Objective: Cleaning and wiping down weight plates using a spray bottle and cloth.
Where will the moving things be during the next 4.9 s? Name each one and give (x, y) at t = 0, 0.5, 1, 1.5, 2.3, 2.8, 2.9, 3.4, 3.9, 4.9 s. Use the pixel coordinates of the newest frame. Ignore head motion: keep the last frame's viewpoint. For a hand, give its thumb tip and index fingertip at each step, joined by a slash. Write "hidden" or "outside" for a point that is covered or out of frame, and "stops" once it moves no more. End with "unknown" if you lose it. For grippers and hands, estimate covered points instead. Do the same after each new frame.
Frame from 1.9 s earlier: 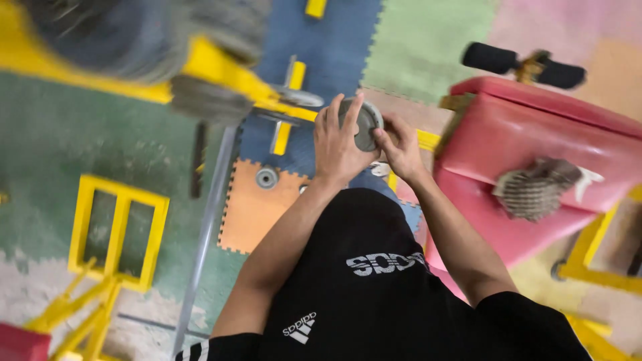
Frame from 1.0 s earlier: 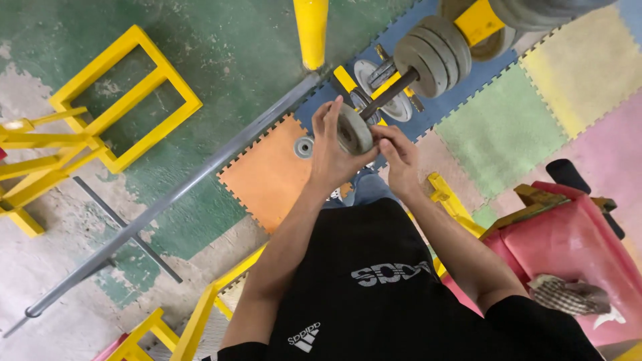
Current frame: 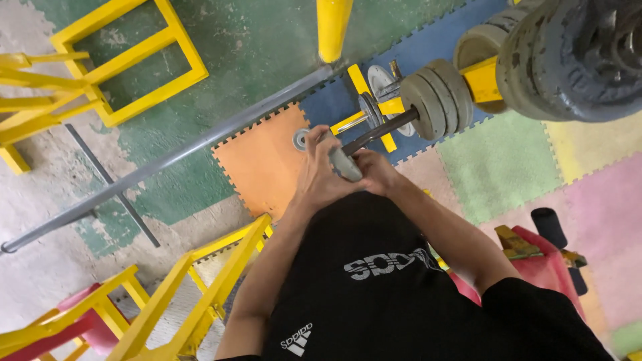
small grey weight plate: (344, 163) (391, 131) (414, 111) (421, 105) stops
small grey weight plate: (302, 139) (302, 139) (302, 139) (302, 139) (302, 139) (302, 139) (302, 139) (317, 143) (310, 151) (265, 150)
left hand: (368, 184)/(335, 141) (410, 164)/(388, 82) (436, 154)/(412, 59) (360, 158)/(328, 76) (255, 161)/(252, 146) (295, 160)/(293, 156) (301, 155)/(297, 151) (313, 151)/(304, 144) (308, 157)/(307, 157) (246, 160)/(248, 153)
right hand: (355, 156)/(340, 155) (391, 135)/(376, 129) (408, 127)/(388, 117) (358, 138)/(343, 131) (298, 154)/(296, 153) (317, 148)/(318, 145) (320, 144)/(323, 142) (322, 142)/(326, 138) (320, 145)/(325, 143) (275, 145)/(271, 140)

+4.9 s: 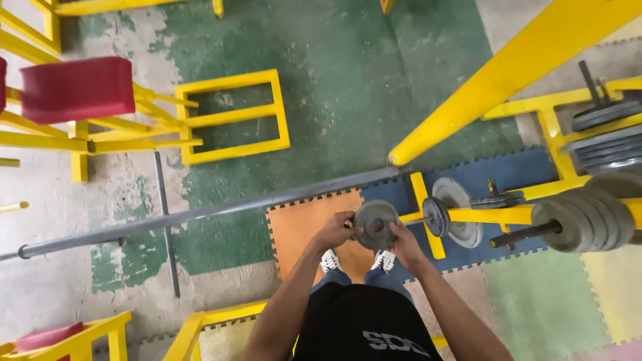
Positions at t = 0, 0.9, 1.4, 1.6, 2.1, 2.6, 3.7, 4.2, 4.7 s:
small grey weight plate: (376, 225) (438, 271) outside outside outside outside outside outside outside
left hand: (362, 228)/(361, 223) (419, 270)/(424, 259) (519, 355)/(525, 344) outside outside outside outside outside outside
right hand: (393, 222)/(383, 217) (454, 280)/(447, 268) outside/(550, 360) outside outside outside outside outside outside

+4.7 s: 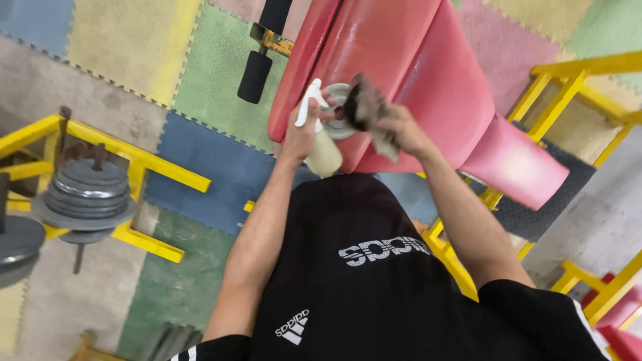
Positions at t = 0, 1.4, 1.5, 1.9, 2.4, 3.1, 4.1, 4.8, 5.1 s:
brown checkered cloth: (370, 113) (326, 104) (333, 133) (330, 93) (354, 128) (371, 113) (327, 99) (342, 119) (324, 100)
spray bottle with white trigger: (318, 135) (279, 157) (281, 158) (279, 162) (278, 160) (276, 155) (275, 157) (281, 158) (281, 160)
left hand: (313, 101)/(326, 95) (306, 129)/(302, 121) (308, 130)/(303, 131) (307, 133)/(302, 123) (306, 133)/(299, 129) (306, 128)/(297, 125) (302, 129)/(291, 130) (310, 133)/(300, 127) (310, 134)/(300, 130)
right hand: (375, 129)/(367, 119) (316, 120)/(322, 96) (316, 145)/(314, 117) (314, 98)/(335, 71) (338, 144)/(330, 121) (359, 124)/(348, 112) (310, 125)/(303, 104) (322, 144)/(321, 118) (312, 117)/(313, 89)

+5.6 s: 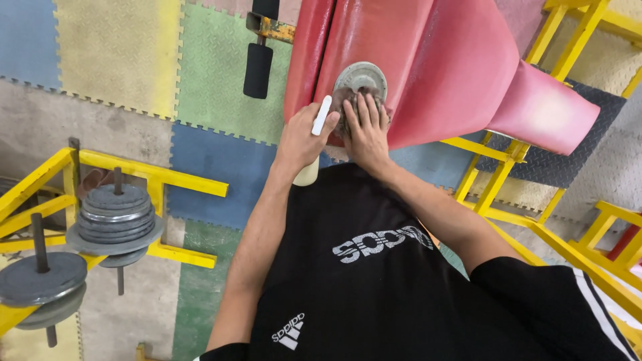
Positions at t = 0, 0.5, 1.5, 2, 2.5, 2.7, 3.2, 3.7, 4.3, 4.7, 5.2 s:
small grey weight plate: (361, 88) (370, 73) (365, 58) stops
brown checkered cloth: (359, 110) (380, 96) (425, 40) (361, 78) (362, 88) (370, 89) (349, 55) (358, 76) (350, 47) (376, 78) (359, 73)
spray bottle with white trigger: (313, 145) (313, 140) (335, 126) (320, 126) (316, 129) (315, 130) (320, 131) (319, 134) (318, 135) (322, 129) (328, 125)
left hand: (337, 114)/(325, 110) (337, 106)/(324, 108) (364, 91)/(348, 103) (342, 92)/(329, 78) (339, 94)/(327, 81) (337, 93)/(326, 82) (344, 95)/(332, 84) (341, 99)/(327, 82) (339, 98)/(327, 85) (344, 93)/(334, 80) (351, 92)/(341, 75)
right hand: (345, 131)/(349, 100) (375, 88)/(384, 57) (439, 26)/(434, 13) (342, 103)/(337, 75) (347, 112)/(340, 80) (375, 108)/(354, 89) (339, 76)/(345, 38) (341, 99)/(334, 70) (336, 59)/(341, 26) (369, 91)/(365, 63) (356, 84)/(355, 58)

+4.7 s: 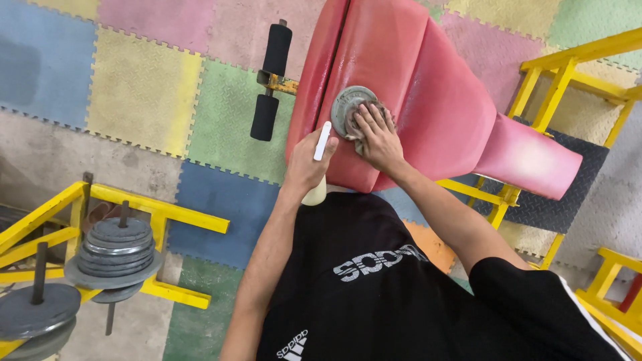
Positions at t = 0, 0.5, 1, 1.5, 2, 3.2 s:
brown checkered cloth: (367, 125) (352, 121) (354, 93) (376, 113) (361, 156) (410, 81)
spray bottle with white trigger: (317, 168) (322, 165) (329, 156) (330, 157) (334, 156) (395, 62)
left hand: (337, 138)/(328, 126) (342, 137)/(334, 123) (352, 126)/(345, 116) (357, 128)/(344, 117) (360, 128)/(348, 118) (385, 120)/(373, 106)
right hand: (361, 136)/(357, 113) (349, 130)/(348, 108) (339, 109)/(337, 82) (361, 113)/(374, 91) (358, 149)/(368, 130) (395, 101)/(396, 59)

